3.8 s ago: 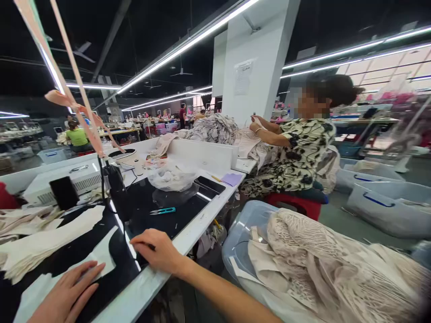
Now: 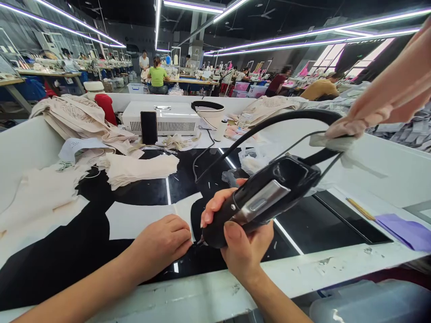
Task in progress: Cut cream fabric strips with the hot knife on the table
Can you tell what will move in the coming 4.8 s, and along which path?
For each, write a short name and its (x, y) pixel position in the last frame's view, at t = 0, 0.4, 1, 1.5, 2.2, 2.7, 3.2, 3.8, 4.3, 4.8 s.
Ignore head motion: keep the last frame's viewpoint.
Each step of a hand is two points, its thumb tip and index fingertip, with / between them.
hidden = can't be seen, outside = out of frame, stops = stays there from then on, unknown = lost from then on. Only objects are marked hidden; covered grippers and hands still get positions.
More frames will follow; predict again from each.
black handheld hot knife: (259, 199) (255, 195) (258, 196) (257, 196) (254, 193) (255, 193) (252, 194) (249, 193) (287, 180) (264, 169)
curved cream fabric piece: (152, 218) (153, 217) (153, 218) (152, 217) (152, 216) (152, 216) (151, 216) (152, 216) (149, 225) (143, 236)
left hand: (191, 239)/(190, 245) (193, 239)/(195, 242) (185, 243)/(192, 236) (184, 244)/(192, 237) (184, 244)/(192, 238) (185, 244)/(192, 238) (185, 244)/(192, 238) (184, 245)/(193, 237) (179, 262)/(185, 250) (197, 236)/(200, 227)
right hand: (227, 221)/(237, 197) (224, 214)/(236, 191) (222, 217)/(238, 187) (221, 217)/(237, 187) (220, 211)/(237, 180) (218, 210)/(234, 182) (218, 209)/(228, 189) (214, 207)/(226, 188) (241, 184)/(252, 180) (227, 176)/(237, 172)

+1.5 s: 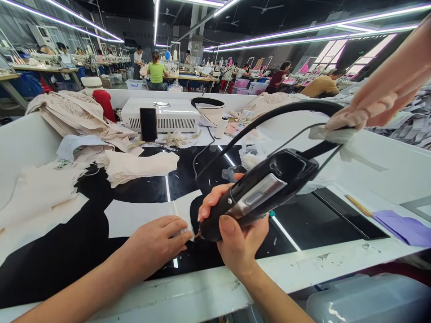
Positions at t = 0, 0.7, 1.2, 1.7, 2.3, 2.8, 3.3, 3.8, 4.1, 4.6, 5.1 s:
black handheld hot knife: (257, 194) (253, 190) (255, 191) (251, 191) (248, 190) (279, 178) (256, 167) (254, 168) (253, 168) (261, 176) (262, 179)
curved cream fabric piece: (152, 214) (152, 214) (152, 214) (151, 214) (151, 214) (149, 223) (142, 234) (141, 231) stops
left hand: (184, 241)/(192, 234) (184, 241)/(192, 235) (184, 241)/(192, 235) (184, 241)/(192, 235) (184, 242)/(193, 235) (178, 259)/(185, 247) (197, 234)/(200, 224) (197, 234)/(198, 222) (196, 232)/(198, 223) (197, 233)/(199, 224) (188, 236)/(195, 231)
right hand: (221, 215)/(237, 185) (220, 209)/(236, 178) (218, 208)/(233, 180) (218, 207)/(228, 187) (214, 205)/(225, 186) (241, 181)/(252, 177) (227, 174)/(236, 170) (227, 175)/(235, 175) (224, 177)/(233, 174) (233, 184)/(242, 176) (228, 189)/(239, 180)

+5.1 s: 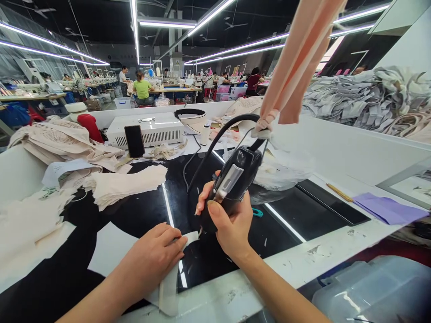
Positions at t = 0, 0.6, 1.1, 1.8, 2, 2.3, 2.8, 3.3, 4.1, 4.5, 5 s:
black handheld hot knife: (232, 184) (230, 180) (217, 182) (226, 181) (231, 186) (225, 190) (234, 188) (238, 198) (241, 211) (236, 195) (212, 190)
curved cream fabric piece: (129, 253) (129, 252) (129, 251) (129, 252) (128, 252) (128, 253) (129, 253) (131, 249) (136, 245) (142, 244) (142, 245)
left hand: (180, 250)/(188, 244) (178, 249)/(187, 246) (176, 252)/(186, 246) (177, 250)/(186, 247) (178, 251)/(186, 247) (178, 250)/(187, 246) (175, 249)/(186, 247) (151, 258)/(179, 237) (163, 259)/(179, 249) (185, 279)/(184, 250) (187, 281)/(185, 250)
right hand: (204, 197)/(216, 187) (203, 191)/(215, 184) (191, 195)/(202, 185) (204, 190)/(213, 180) (205, 198)/(214, 177) (199, 204)/(209, 182) (208, 200)/(219, 179) (204, 213)/(218, 195) (200, 226)/(222, 205) (200, 212)/(214, 196) (186, 202)/(197, 190)

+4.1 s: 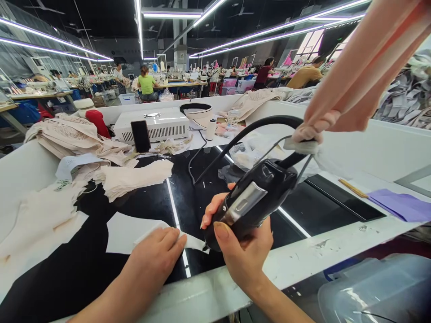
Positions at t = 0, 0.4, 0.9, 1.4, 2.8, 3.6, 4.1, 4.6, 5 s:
black handheld hot knife: (251, 201) (246, 186) (221, 181) (215, 179) (203, 181) (211, 173) (231, 174) (263, 183) (249, 187)
curved cream fabric piece: (145, 234) (150, 234) (150, 234) (150, 233) (150, 234) (149, 233) (148, 232) (157, 236) (156, 236)
left hand: (171, 248)/(186, 240) (191, 268)/(190, 240) (194, 269)/(191, 241) (196, 267)/(191, 241) (180, 272)/(183, 246) unknown
right hand: (209, 215)/(230, 195) (209, 201)/(223, 187) (195, 193)/(205, 181) (188, 189)/(200, 182) (177, 190)/(191, 183) (192, 193)/(213, 181) (206, 193)/(221, 173) (232, 197)/(238, 172) (220, 203)/(227, 176)

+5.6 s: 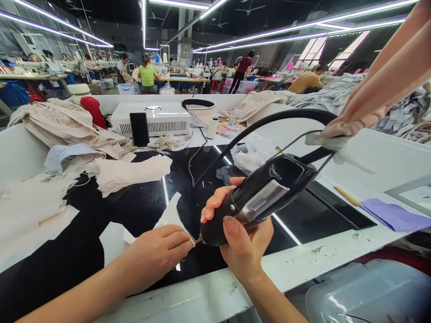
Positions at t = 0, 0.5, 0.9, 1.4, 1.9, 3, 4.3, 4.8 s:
black handheld hot knife: (258, 197) (259, 193) (246, 185) (241, 179) (243, 191) (248, 187) (231, 188) (233, 189)
curved cream fabric piece: (150, 233) (150, 233) (150, 232) (150, 232) (160, 247) (166, 256) (161, 259) (162, 260)
left hand: (185, 251)/(193, 248) (181, 249)/(192, 246) (179, 247)/(191, 246) (177, 246)/(193, 244) (188, 275)/(193, 252) (177, 256)/(186, 248) (160, 223)/(176, 227) (153, 226)/(174, 228)
right hand: (224, 213)/(235, 184) (222, 205)/(232, 180) (211, 195)/(223, 173) (209, 185)/(221, 168) (208, 202)/(220, 179) (212, 198)/(222, 175) (198, 197)/(211, 179) (197, 200)/(211, 179)

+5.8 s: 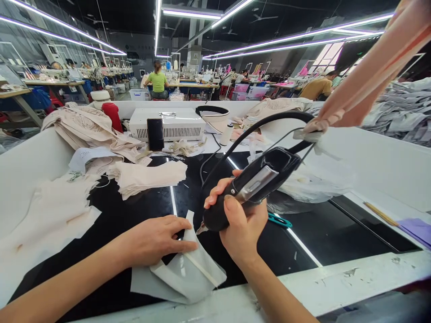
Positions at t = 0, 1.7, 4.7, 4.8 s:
black handheld hot knife: (252, 187) (269, 161) stops
curved cream fabric piece: (182, 271) hidden (190, 277) (188, 287)
right hand: (220, 192)/(232, 178) (269, 211)/(264, 188) (280, 295)/(228, 274) (271, 284)/(236, 262)

